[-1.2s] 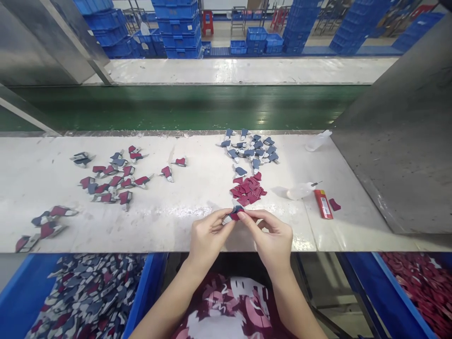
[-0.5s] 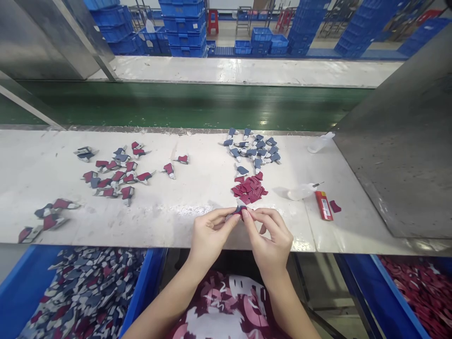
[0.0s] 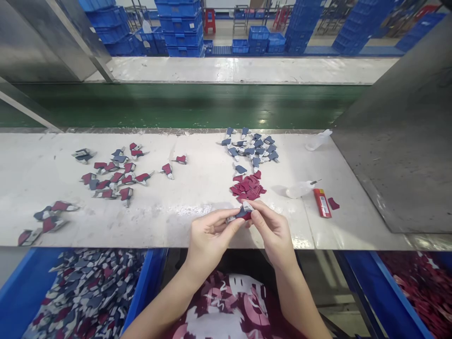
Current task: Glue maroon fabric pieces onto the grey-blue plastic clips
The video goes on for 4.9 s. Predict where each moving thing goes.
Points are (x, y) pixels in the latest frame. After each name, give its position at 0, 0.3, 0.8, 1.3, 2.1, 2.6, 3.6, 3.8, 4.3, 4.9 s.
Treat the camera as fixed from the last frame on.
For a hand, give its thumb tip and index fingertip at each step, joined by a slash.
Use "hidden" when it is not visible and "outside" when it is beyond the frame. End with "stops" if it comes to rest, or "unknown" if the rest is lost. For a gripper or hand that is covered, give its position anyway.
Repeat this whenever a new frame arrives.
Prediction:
grey-blue clip with maroon fabric: (244, 212) (246, 214) (246, 213) (246, 217) (243, 223) (244, 219) (198, 198) (174, 182) (173, 169) (173, 169)
grey-blue plastic clip: (240, 169) (240, 169) (240, 169) (240, 169) (240, 169) (240, 169) (240, 169) (240, 169) (240, 169) (228, 185)
translucent glue bottle: (299, 190) (299, 190) (299, 190) (299, 190) (299, 190) (299, 190) (299, 190) (299, 190) (299, 190) (301, 206)
left hand: (243, 221)/(242, 211) (247, 223)/(245, 212) (247, 222)/(246, 211) (244, 224)/(250, 213) (240, 224)/(243, 218) (244, 220)/(243, 219) (196, 196)/(199, 194) (171, 179)/(175, 179) (224, 167)/(234, 162) (225, 185)/(227, 189)
right hand: (251, 212)/(243, 203) (256, 214)/(246, 207) (252, 214)/(246, 207) (251, 213)/(249, 206) (247, 226)/(244, 220) (246, 224)/(245, 224) (243, 215)/(240, 210) (283, 210)/(283, 206) (288, 203)/(291, 195) (281, 204)/(299, 192)

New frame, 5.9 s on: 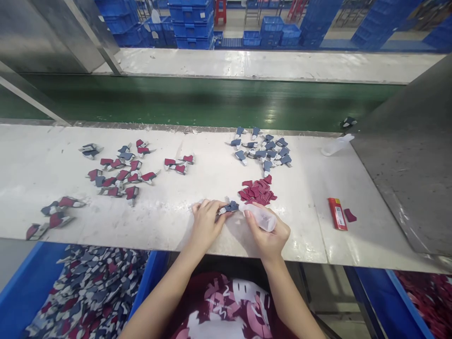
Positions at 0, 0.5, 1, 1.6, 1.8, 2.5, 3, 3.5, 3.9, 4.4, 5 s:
grey-blue plastic clip: (230, 207) (230, 207) (231, 207) (229, 208) (230, 208) (232, 210) (231, 208) (228, 205) (238, 207) (239, 207) (243, 212)
translucent glue bottle: (261, 218) (261, 218) (271, 222) (257, 221) (257, 219) (303, 218) (309, 201) stops
left hand: (228, 212)/(228, 209) (229, 212)/(228, 209) (230, 212)/(228, 209) (230, 212)/(228, 210) (231, 212)/(228, 210) (233, 215)/(230, 210) (229, 212)/(229, 208) (226, 210)/(226, 205) (236, 212)/(236, 202) (237, 217)/(239, 205) (242, 218)/(239, 205)
right hand: (248, 212)/(252, 204) (248, 211)/(252, 205) (255, 215)/(259, 211) (243, 215)/(249, 209) (243, 214)/(247, 208) (286, 208)/(298, 209) (296, 208)/(312, 207) (270, 198)/(262, 192) (251, 212)/(252, 206) (247, 215)/(249, 212) (253, 215)/(251, 210)

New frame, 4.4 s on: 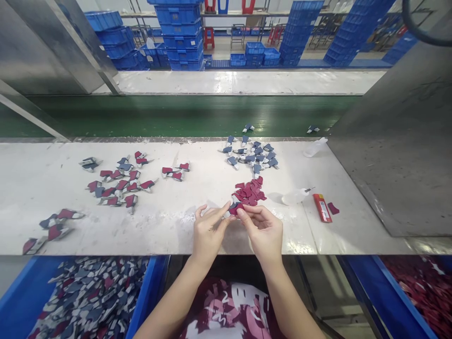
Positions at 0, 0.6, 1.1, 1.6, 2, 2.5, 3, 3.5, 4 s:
grey-blue plastic clip: (232, 205) (235, 208) (238, 210) (239, 211) (236, 209) (235, 208) (234, 210) (217, 216) (169, 186)
maroon fabric piece: (237, 209) (240, 213) (241, 215) (239, 216) (237, 214) (235, 213) (232, 212) (218, 218) (172, 187)
left hand: (231, 215)/(233, 204) (235, 214)/(232, 204) (239, 217)/(237, 205) (238, 217)/(237, 207) (235, 215)/(236, 207) (235, 214)/(236, 209) (234, 215)/(235, 207) (219, 218)/(219, 212) (171, 177)/(178, 179)
right hand: (239, 210)/(241, 209) (245, 210)/(243, 206) (247, 211)/(239, 205) (243, 212)/(238, 205) (239, 209)/(236, 204) (237, 209)/(233, 208) (237, 209)/(234, 208) (223, 212)/(223, 220) (265, 210)/(261, 218)

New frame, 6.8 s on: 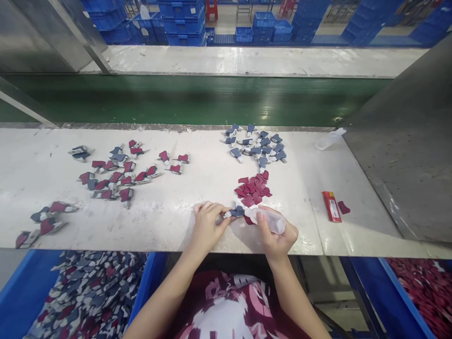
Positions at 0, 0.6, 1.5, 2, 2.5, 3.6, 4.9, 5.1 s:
grey-blue plastic clip: (237, 212) (235, 210) (233, 210) (234, 209) (234, 210) (228, 204) (236, 213) (237, 215)
translucent glue bottle: (269, 219) (276, 223) (261, 217) (263, 217) (280, 216) (293, 191) (296, 194) (296, 194)
maroon fabric piece: (256, 217) (256, 217) (256, 217) (256, 217) (256, 217) (256, 217) (244, 217) (240, 220)
left hand: (232, 216)/(230, 216) (232, 214)/(229, 214) (232, 215)/(229, 215) (231, 214)/(228, 214) (231, 215)/(229, 213) (224, 208)/(224, 203) (233, 218)/(233, 208) (233, 220)/(235, 211)
right hand: (258, 214)/(259, 209) (267, 216)/(266, 214) (252, 212)/(252, 208) (254, 212)/(253, 207) (271, 210)/(274, 206) (274, 185)/(302, 178) (247, 221)/(249, 212) (244, 222)/(244, 219)

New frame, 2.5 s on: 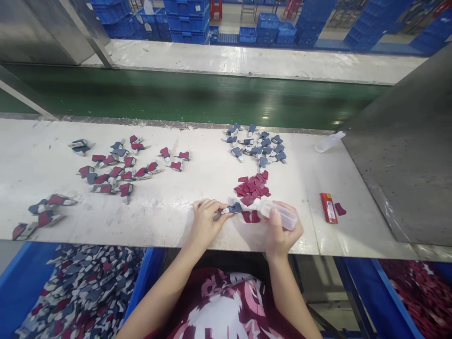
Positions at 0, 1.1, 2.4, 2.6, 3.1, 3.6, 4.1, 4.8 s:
grey-blue plastic clip: (234, 208) (228, 202) (236, 211) (237, 212) (239, 212) (243, 212) (249, 220) (248, 221)
translucent glue bottle: (280, 215) (291, 190) stops
maroon fabric piece: (255, 217) (255, 217) (244, 215) (240, 217) (240, 217) (244, 217) (250, 226) (250, 227)
left hand: (230, 213)/(228, 211) (224, 205)/(224, 201) (233, 216)/(233, 206) (233, 218)/(235, 209) (236, 219)/(236, 211) (239, 218)/(238, 211) (243, 226)/(246, 217) (243, 229)/(244, 220)
right hand: (270, 209)/(273, 206) (274, 185)/(302, 179) (247, 219)/(249, 211) (244, 219)/(244, 217) (244, 219)/(243, 218) (252, 221)/(249, 213) (256, 226)/(250, 217) (250, 223)/(245, 217)

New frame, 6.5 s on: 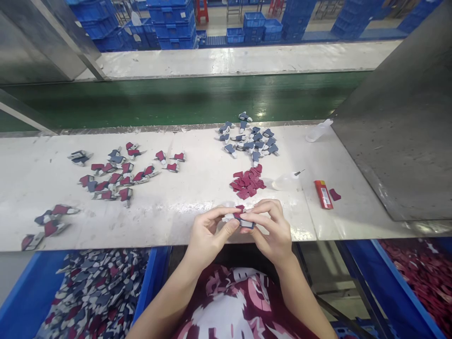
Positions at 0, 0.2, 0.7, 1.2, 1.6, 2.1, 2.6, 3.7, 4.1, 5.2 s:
grey-blue plastic clip: (243, 220) (239, 216) (235, 205) (251, 196) (240, 210) (199, 200) (162, 191) stops
grey-blue plastic clip: (244, 117) (244, 117) (244, 117) (244, 117) (244, 117) (212, 101) (225, 202) stops
translucent glue bottle: (285, 182) (285, 182) (285, 182) (285, 182) (285, 182) (285, 182) (286, 183) (256, 208) (258, 208) (265, 212)
maroon fabric piece: (240, 217) (239, 212) (238, 210) (252, 194) (223, 193) (191, 192) (162, 191) stops
left hand: (240, 220)/(242, 212) (240, 215)/(240, 206) (236, 210)/(232, 196) (256, 186)/(261, 180) (217, 120)/(222, 115) (214, 121)/(214, 117) (223, 203)/(223, 200) (225, 206)/(226, 202) stops
right hand: (243, 222)/(238, 217) (245, 219)/(241, 213) (243, 209)/(237, 198) (260, 202)/(256, 192) (245, 211)/(240, 206) (238, 198)/(237, 187) (265, 194)/(281, 178) (247, 205)/(251, 199) (249, 204)/(252, 198) (256, 208)/(257, 204)

